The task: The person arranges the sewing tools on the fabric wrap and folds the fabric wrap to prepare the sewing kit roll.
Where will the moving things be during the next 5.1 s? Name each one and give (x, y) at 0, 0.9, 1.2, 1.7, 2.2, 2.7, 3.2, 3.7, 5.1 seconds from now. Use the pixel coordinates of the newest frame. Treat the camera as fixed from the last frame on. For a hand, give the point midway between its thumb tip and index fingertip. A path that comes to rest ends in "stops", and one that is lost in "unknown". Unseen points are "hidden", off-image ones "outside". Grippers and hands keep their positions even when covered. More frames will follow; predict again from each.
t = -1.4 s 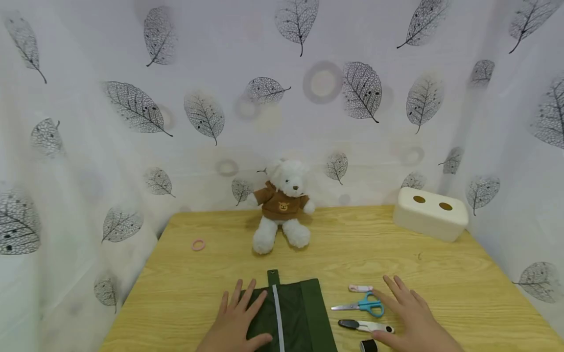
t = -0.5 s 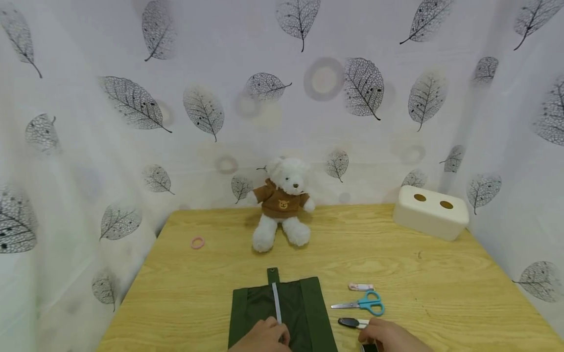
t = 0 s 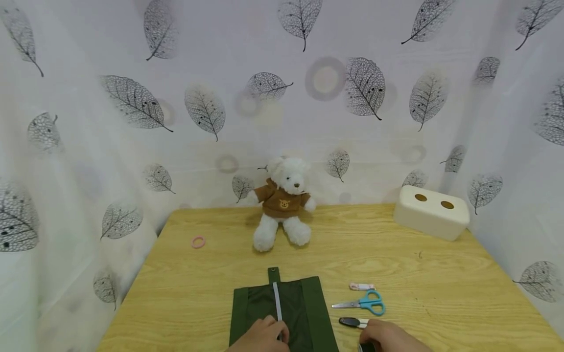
black thread spool: (368, 348) (316, 348) hidden hidden hidden hidden hidden hidden hidden

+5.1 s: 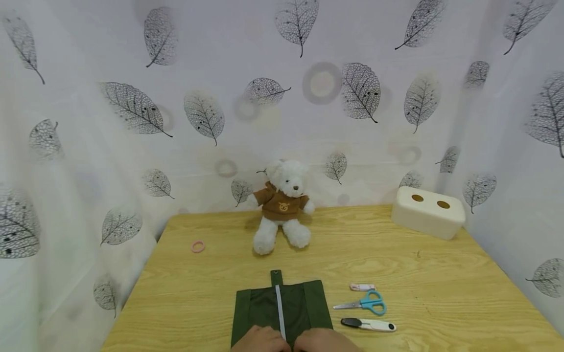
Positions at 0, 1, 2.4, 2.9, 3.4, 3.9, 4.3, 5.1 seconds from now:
white thread snips with black cap: (368, 325) (369, 325) (323, 338) (306, 341) (295, 342) (293, 345) (290, 341) (287, 334)
blue-handled scissors: (363, 304) (363, 304) (363, 304) (363, 304) (363, 304) (363, 304) (363, 304) (355, 296)
left hand: outside (287, 347) (286, 343) (286, 342) (287, 343) (290, 345) (290, 344) (282, 319)
right hand: outside (369, 332) (330, 341) (314, 347) (302, 348) (296, 349) (304, 331) (353, 295)

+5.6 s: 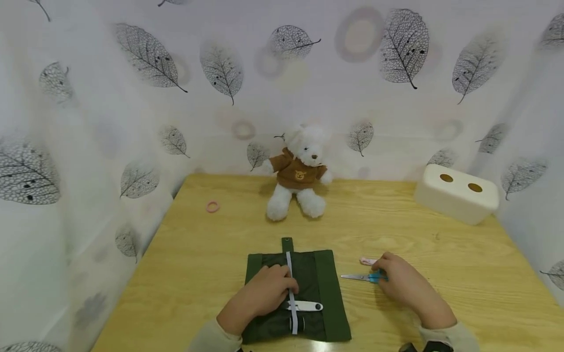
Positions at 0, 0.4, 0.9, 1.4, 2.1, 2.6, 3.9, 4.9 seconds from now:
blue-handled scissors: (370, 278) (372, 279) (372, 277) (358, 275) (330, 290) (319, 290) (298, 290) (301, 289)
left hand: (293, 295) (293, 291) (293, 289) (292, 287) (293, 288) (294, 289) (296, 289) (295, 279)
right hand: (374, 278) (382, 281) (382, 283) (370, 281) (343, 293) (331, 293) (309, 293) (371, 267)

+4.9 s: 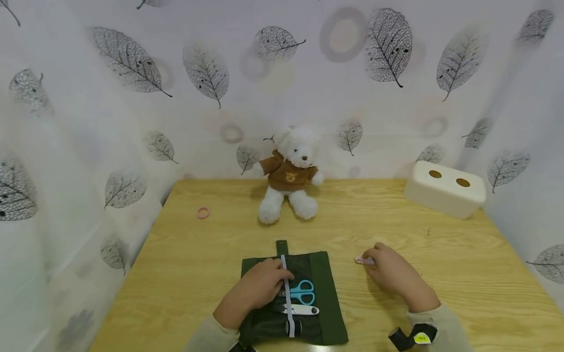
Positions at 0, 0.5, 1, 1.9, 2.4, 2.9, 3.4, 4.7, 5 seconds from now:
green fabric wrap: (292, 297) (292, 297) (292, 297) (292, 297) (292, 297) (292, 297) (292, 297) (303, 284) (305, 282)
small pink and white sewing tool: (366, 261) (367, 262) (362, 263) (327, 274) (315, 279) (309, 279) (304, 278) (308, 265) (308, 263)
left hand: (288, 282) (285, 285) (285, 282) (287, 283) (290, 281) (290, 281) (290, 281) (301, 266) (302, 263)
right hand: (364, 266) (366, 264) (362, 267) (327, 277) (317, 281) (311, 281) (307, 283) (310, 266) (310, 263)

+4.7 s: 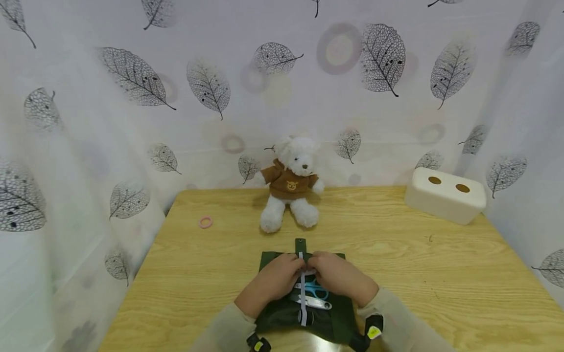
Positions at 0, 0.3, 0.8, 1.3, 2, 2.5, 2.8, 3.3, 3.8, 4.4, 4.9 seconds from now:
green fabric wrap: (305, 291) (307, 289) (309, 288) (308, 288) (307, 280) (305, 276) stops
left hand: (303, 273) (304, 270) (305, 276) (310, 318) (307, 303) (297, 286) (291, 283) (312, 296) (310, 290) (310, 285) (306, 277)
right hand: (312, 273) (311, 270) (313, 274) (322, 313) (329, 308) (325, 283) (324, 283) (324, 284) (323, 297) (321, 285) (318, 278)

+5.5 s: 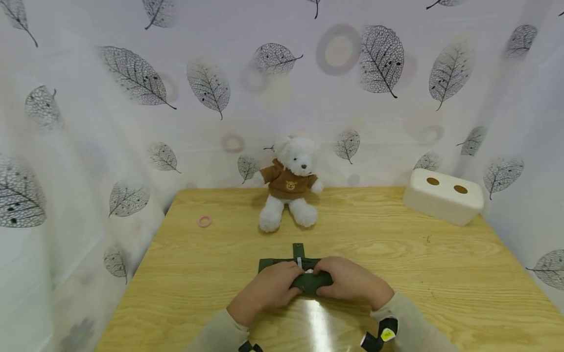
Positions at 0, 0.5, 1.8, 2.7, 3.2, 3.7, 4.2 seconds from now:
green fabric wrap: (305, 278) (307, 284) (310, 292) (308, 295) (307, 293) stops
right hand: (314, 286) (317, 281) (308, 269) (302, 278) stops

